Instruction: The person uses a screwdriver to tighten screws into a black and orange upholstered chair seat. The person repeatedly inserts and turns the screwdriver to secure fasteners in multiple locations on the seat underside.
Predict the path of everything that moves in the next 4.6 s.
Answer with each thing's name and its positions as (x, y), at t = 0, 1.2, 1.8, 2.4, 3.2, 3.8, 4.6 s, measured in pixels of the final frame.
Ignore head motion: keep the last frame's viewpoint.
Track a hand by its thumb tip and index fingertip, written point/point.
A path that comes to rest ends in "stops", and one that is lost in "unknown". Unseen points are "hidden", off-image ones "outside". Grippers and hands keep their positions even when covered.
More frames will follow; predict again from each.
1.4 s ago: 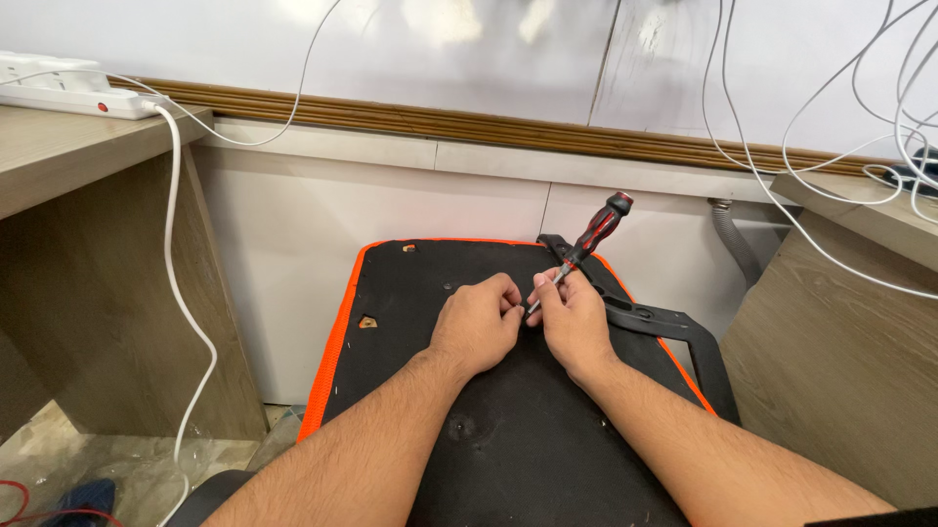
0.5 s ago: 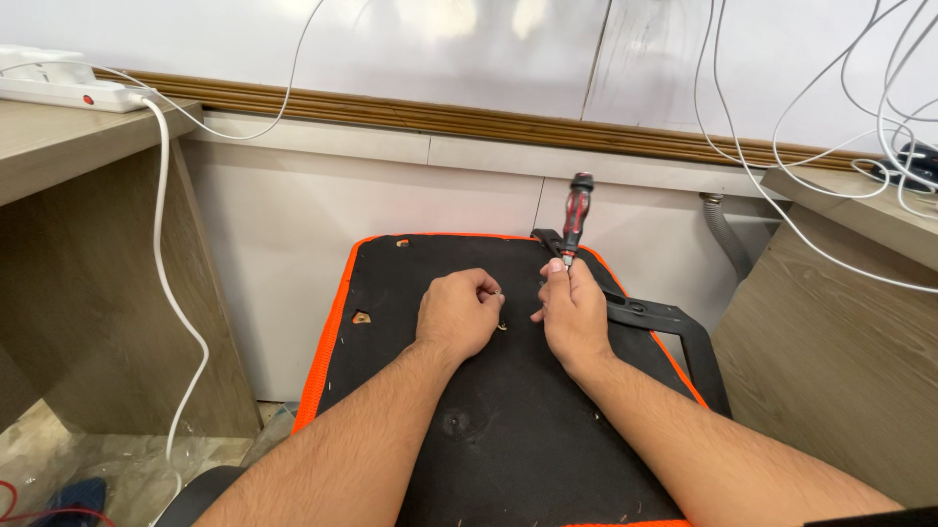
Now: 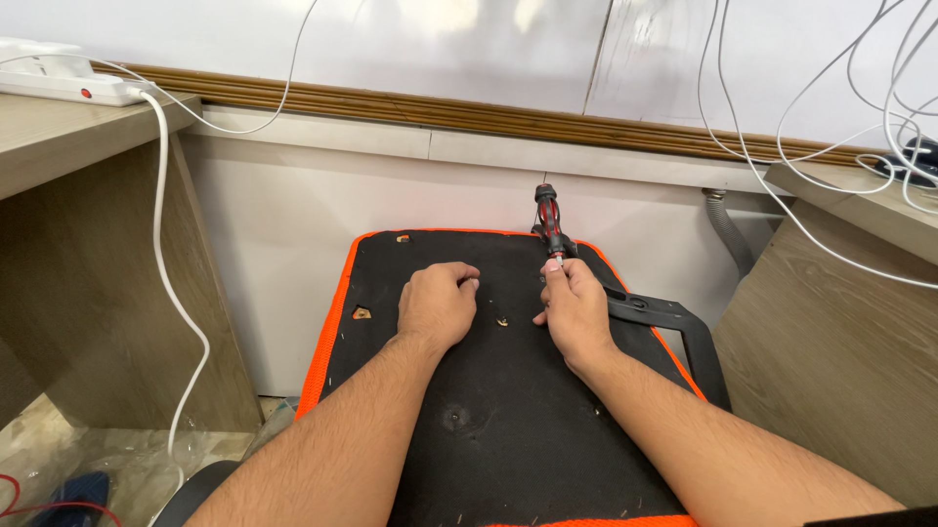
red and black screwdriver: (553, 239) (551, 253) (547, 251) (556, 264) (552, 260) (557, 257) (622, 258)
small black screw: hidden (497, 313) (496, 311) (496, 306) (497, 315) (506, 319) (560, 321)
left hand: (471, 283)/(474, 278) (482, 297)/(475, 293) (481, 295)/(476, 293) (475, 291)/(474, 291) (470, 289)/(474, 290) (474, 286)/(473, 282) (495, 297)/(489, 294)
right hand: (551, 261)/(540, 278) (523, 275)/(519, 280) (519, 278)/(515, 284) (520, 276)/(523, 284) (517, 278)/(520, 286) (524, 273)/(529, 282) (593, 250)/(594, 249)

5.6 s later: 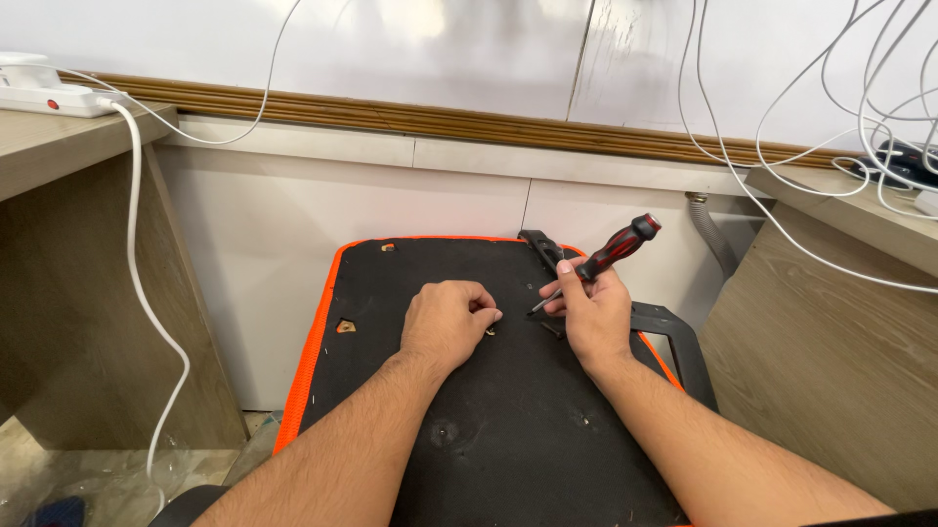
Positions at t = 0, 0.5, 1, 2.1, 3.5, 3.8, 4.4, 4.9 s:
red and black screwdriver: (594, 265) (573, 268) (586, 266) (595, 252) (553, 255) (518, 270) (501, 288) (500, 292)
left hand: (497, 315)/(490, 314) (498, 315)/(496, 312) (507, 324)/(503, 296) (471, 293)/(471, 282) (473, 307)/(473, 299) (472, 304)/(472, 299) (476, 307)/(463, 265) (474, 302)/(463, 271)
right hand: (564, 263)/(562, 269) (543, 270)/(540, 275) (554, 264)/(551, 269) (566, 251)/(558, 255) (536, 265)/(533, 273) (506, 289)/(519, 273) (498, 310)/(513, 281) (496, 316)/(511, 289)

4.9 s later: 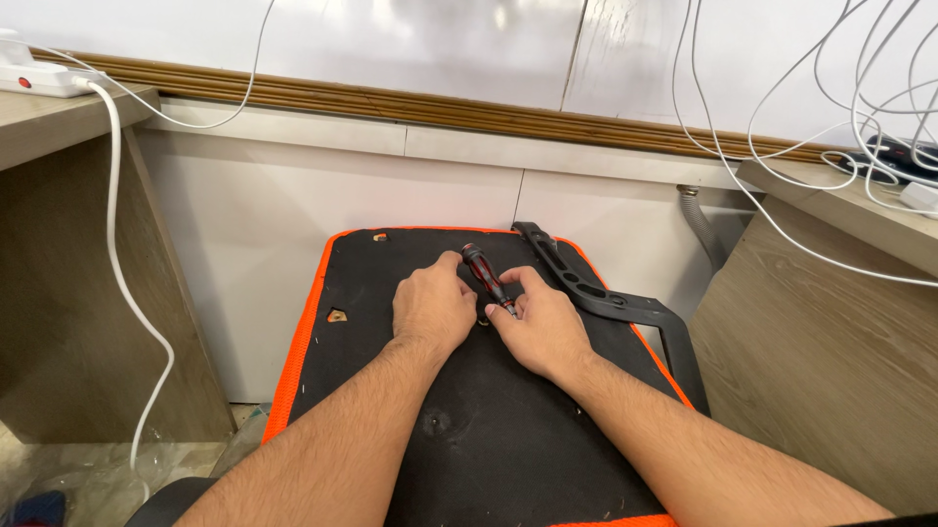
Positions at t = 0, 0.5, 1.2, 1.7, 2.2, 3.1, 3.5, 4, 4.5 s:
red and black screwdriver: (494, 287) (497, 282) (486, 291) (535, 252) (573, 243) (547, 266) stops
left hand: (468, 298)/(457, 266) (467, 300)/(453, 268) (468, 305)/(448, 271) (470, 299)/(467, 298) stops
right hand: (491, 311)/(505, 284) (497, 303)/(506, 272) (493, 314)/(501, 283) (532, 266)/(544, 250) (564, 248)/(552, 253) (528, 265)/(528, 259) stops

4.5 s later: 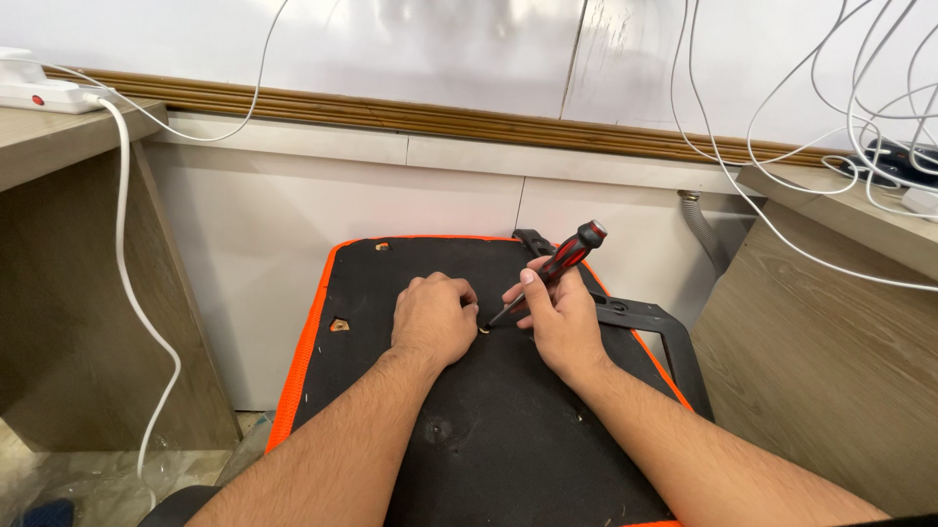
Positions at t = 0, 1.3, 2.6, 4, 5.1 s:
red and black screwdriver: (548, 272) (550, 277) (543, 275) (530, 257) (512, 243)
left hand: (473, 309)/(469, 306) (472, 305)/(471, 306) (475, 307)/(469, 303) (463, 307)/(469, 301) (491, 272)/(487, 278)
right hand: (527, 272)/(527, 270) (545, 258)/(536, 257) (534, 260)/(544, 272) (521, 256)/(536, 232) (491, 250)/(495, 242)

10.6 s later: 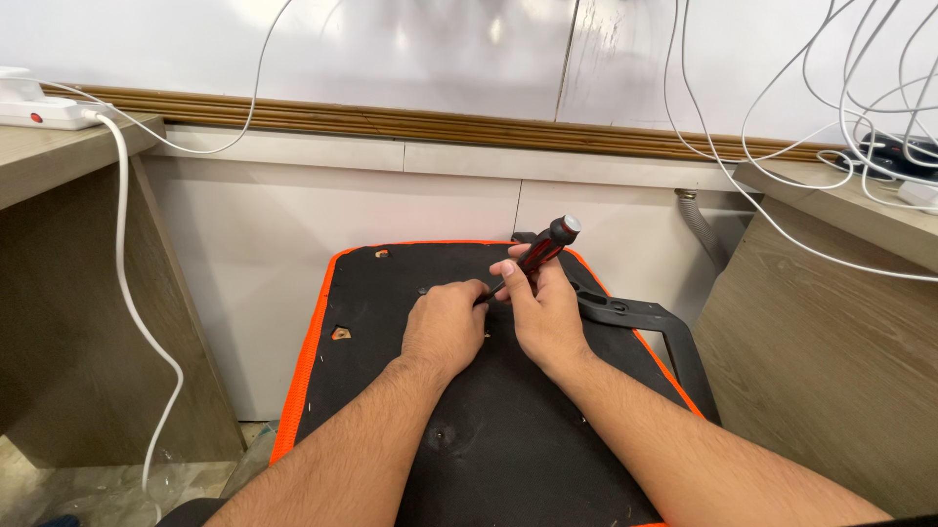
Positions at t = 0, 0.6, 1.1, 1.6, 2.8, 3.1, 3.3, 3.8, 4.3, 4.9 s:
red and black screwdriver: (526, 262) (514, 253) (497, 240) (498, 242) (498, 242) (506, 248) (510, 255) (514, 264) (513, 262) (497, 230)
right hand: (507, 266)/(510, 254) (497, 266)/(501, 261) (477, 253)/(492, 254) (483, 251)/(489, 254) (481, 253)/(481, 257) (485, 258)/(482, 263) (493, 262)/(486, 263) (493, 272)/(486, 272) (490, 272)/(488, 282) (476, 239)/(480, 256)

